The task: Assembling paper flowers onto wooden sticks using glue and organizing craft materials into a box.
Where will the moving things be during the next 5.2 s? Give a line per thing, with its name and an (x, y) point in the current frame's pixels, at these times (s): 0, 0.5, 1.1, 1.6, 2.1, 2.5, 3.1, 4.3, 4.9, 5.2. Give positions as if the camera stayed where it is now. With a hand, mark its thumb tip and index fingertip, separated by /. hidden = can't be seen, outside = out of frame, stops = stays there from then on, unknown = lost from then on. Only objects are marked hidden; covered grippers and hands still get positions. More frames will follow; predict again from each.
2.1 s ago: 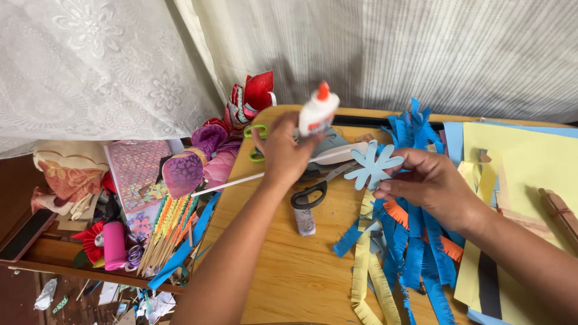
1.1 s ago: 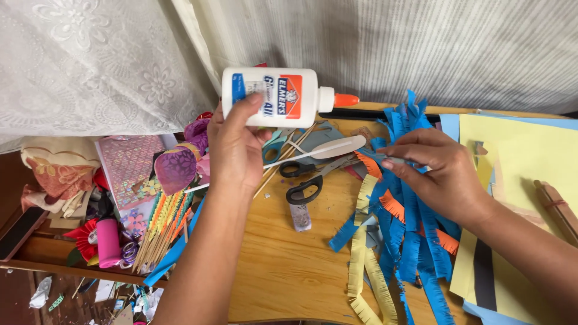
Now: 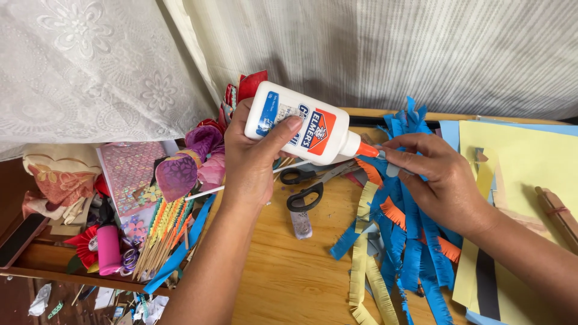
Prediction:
white Elmer's glue bottle: (303, 125) (307, 126) (305, 127) (307, 129) (326, 141) (365, 177) (246, 97) (308, 125) stops
light blue paper flower on a wooden stick: (388, 158) (386, 160) (386, 160) (386, 162) (389, 157) (388, 158) (385, 159) (368, 179) (366, 183) (366, 184)
left hand: (295, 121)/(276, 109) (304, 125)/(279, 115) (299, 125)/(277, 111) (303, 126)/(279, 114) (333, 149)/(298, 118) (368, 196)/(354, 162) (218, 109)/(236, 100) (296, 125)/(279, 97) (367, 176)/(364, 166) (368, 177)/(364, 173)
right hand: (402, 166)/(381, 155) (406, 162)/(379, 154) (412, 156)/(375, 144) (411, 158)/(373, 145) (404, 165)/(384, 145) (395, 167)/(377, 152) (395, 168)/(386, 156) (378, 191)/(363, 176) (373, 195)/(356, 183) (373, 195)/(358, 187)

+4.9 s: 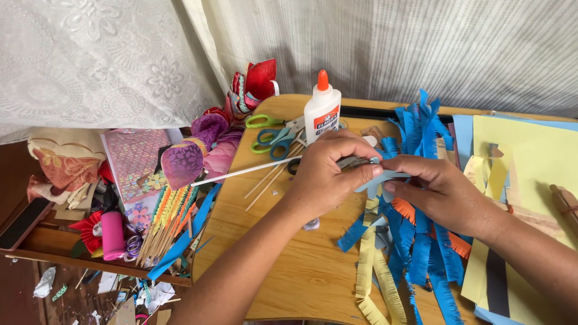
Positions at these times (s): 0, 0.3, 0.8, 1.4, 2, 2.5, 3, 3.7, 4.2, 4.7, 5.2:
light blue paper flower on a wooden stick: (378, 176) (379, 177) (378, 177) (398, 157) (390, 165) (388, 166) (396, 171) (417, 157) (413, 153) (413, 153) (417, 157)
left hand: (381, 169)/(378, 159) (381, 170)/(377, 165) (369, 154)/(369, 138) (342, 126)/(352, 150) (384, 166)/(381, 156) (377, 173)/(380, 143) (386, 168)/(388, 133) (395, 183)/(400, 182) (390, 179)/(386, 185) (386, 181)/(372, 191) (385, 187)/(373, 196)
right hand: (385, 189)/(367, 176) (384, 189)/(369, 180) (385, 188)/(368, 175) (403, 170)/(395, 156) (399, 176)/(390, 164) (397, 176)/(388, 164) (395, 179)/(393, 173) (430, 160)/(431, 158) (488, 136)/(434, 139) (463, 149)/(435, 133) (471, 144)/(431, 134)

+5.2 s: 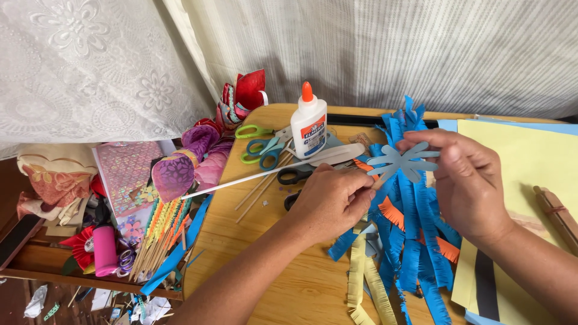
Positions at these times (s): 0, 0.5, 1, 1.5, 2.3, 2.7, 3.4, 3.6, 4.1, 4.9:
light blue paper flower on a wooden stick: (400, 162) (400, 162) (404, 158) (405, 166) (394, 154) (392, 152) (396, 147) (397, 148) (399, 140) (405, 131)
left hand: (371, 192)/(360, 202) (372, 194)/(360, 204) (383, 201)/(382, 194) (384, 217)/(388, 213) (379, 199)/(358, 203) (379, 199)/(359, 204) (381, 199)/(370, 205) (382, 199)/(365, 206) (379, 198)/(371, 206) (363, 170)/(361, 195)
right hand: (448, 149)/(412, 139) (410, 156)/(409, 146) (408, 157)/(412, 140) (435, 138)/(424, 132) (401, 159)/(394, 169) (416, 149)/(399, 159) (405, 159)/(416, 176) (388, 173)/(382, 161) (393, 166)/(383, 153) (391, 174)/(384, 157)

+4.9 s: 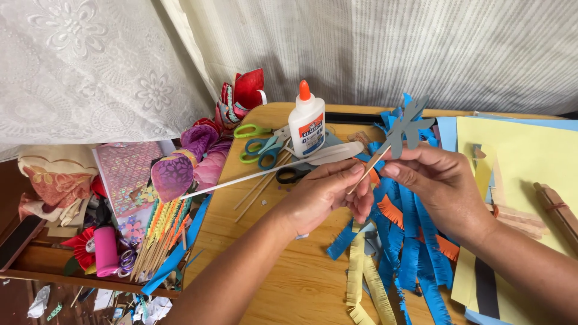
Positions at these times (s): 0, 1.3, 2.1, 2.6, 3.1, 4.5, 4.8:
light blue paper flower on a wooden stick: (404, 129) (391, 138) (389, 135) (389, 136) (396, 132) (395, 145) (396, 147)
left hand: (361, 168)/(360, 194) (383, 193)/(386, 190) (385, 194)/(387, 184) (387, 192)/(391, 185) (382, 192)/(379, 187) (387, 202)/(375, 207) (387, 202)/(373, 208)
right hand: (390, 172)/(383, 155) (389, 170)/(371, 168) (384, 175)/(369, 161) (386, 175)/(370, 162) (386, 174)/(375, 155) (411, 157)/(399, 168) (418, 156)/(413, 157)

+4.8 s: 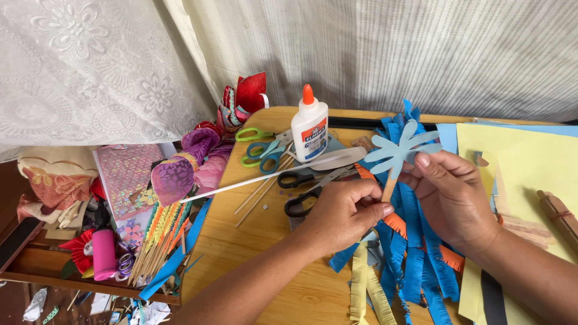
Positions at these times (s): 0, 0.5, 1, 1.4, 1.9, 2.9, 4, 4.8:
light blue paper flower on a wooden stick: (400, 153) (403, 155) (405, 159) (395, 166) (390, 164) (370, 146) (389, 143) (431, 130)
left hand: (390, 208)/(377, 215) (390, 209)/(377, 215) (397, 214)/(382, 216) (379, 183)/(375, 191) (376, 180)/(370, 191) (361, 159)/(362, 151) (349, 163)/(354, 166) (118, 115)/(119, 123)
right hand: (423, 162)/(417, 163) (422, 161)/(419, 164) (415, 168)/(412, 166) (406, 175)/(405, 169) (421, 160)/(409, 163) (372, 195)/(367, 187) (379, 191)/(379, 179) (399, 180)/(407, 167)

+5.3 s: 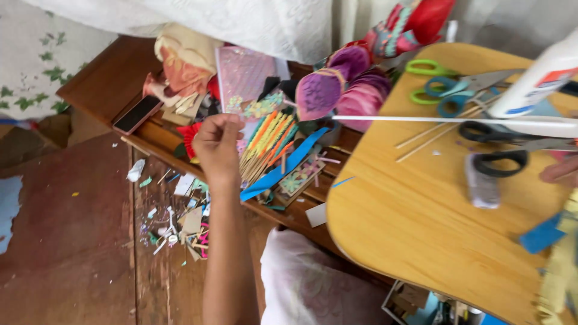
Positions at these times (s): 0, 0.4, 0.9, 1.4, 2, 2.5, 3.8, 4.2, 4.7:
light blue paper flower on a wooden stick: (545, 133) (408, 124) (432, 164) (435, 163) (463, 140) outside outside outside outside
mint green paper flower on a wooden stick: hidden hidden hidden hidden (315, 91) outside outside outside outside
long blue paper strip: (287, 164) (286, 153) (297, 142) (289, 115) (288, 149) (286, 191) stops
left hand: (235, 120)/(237, 120) (266, 153)/(267, 154) (260, 153)/(272, 156) (283, 173)/(281, 175) (315, 125)/(311, 127) outside outside outside (561, 82)/outside
right hand: (541, 169)/(519, 178) (379, 179)/(380, 170) (411, 204)/(405, 205) (412, 205)/(406, 211) (433, 200)/(432, 195) outside outside outside outside

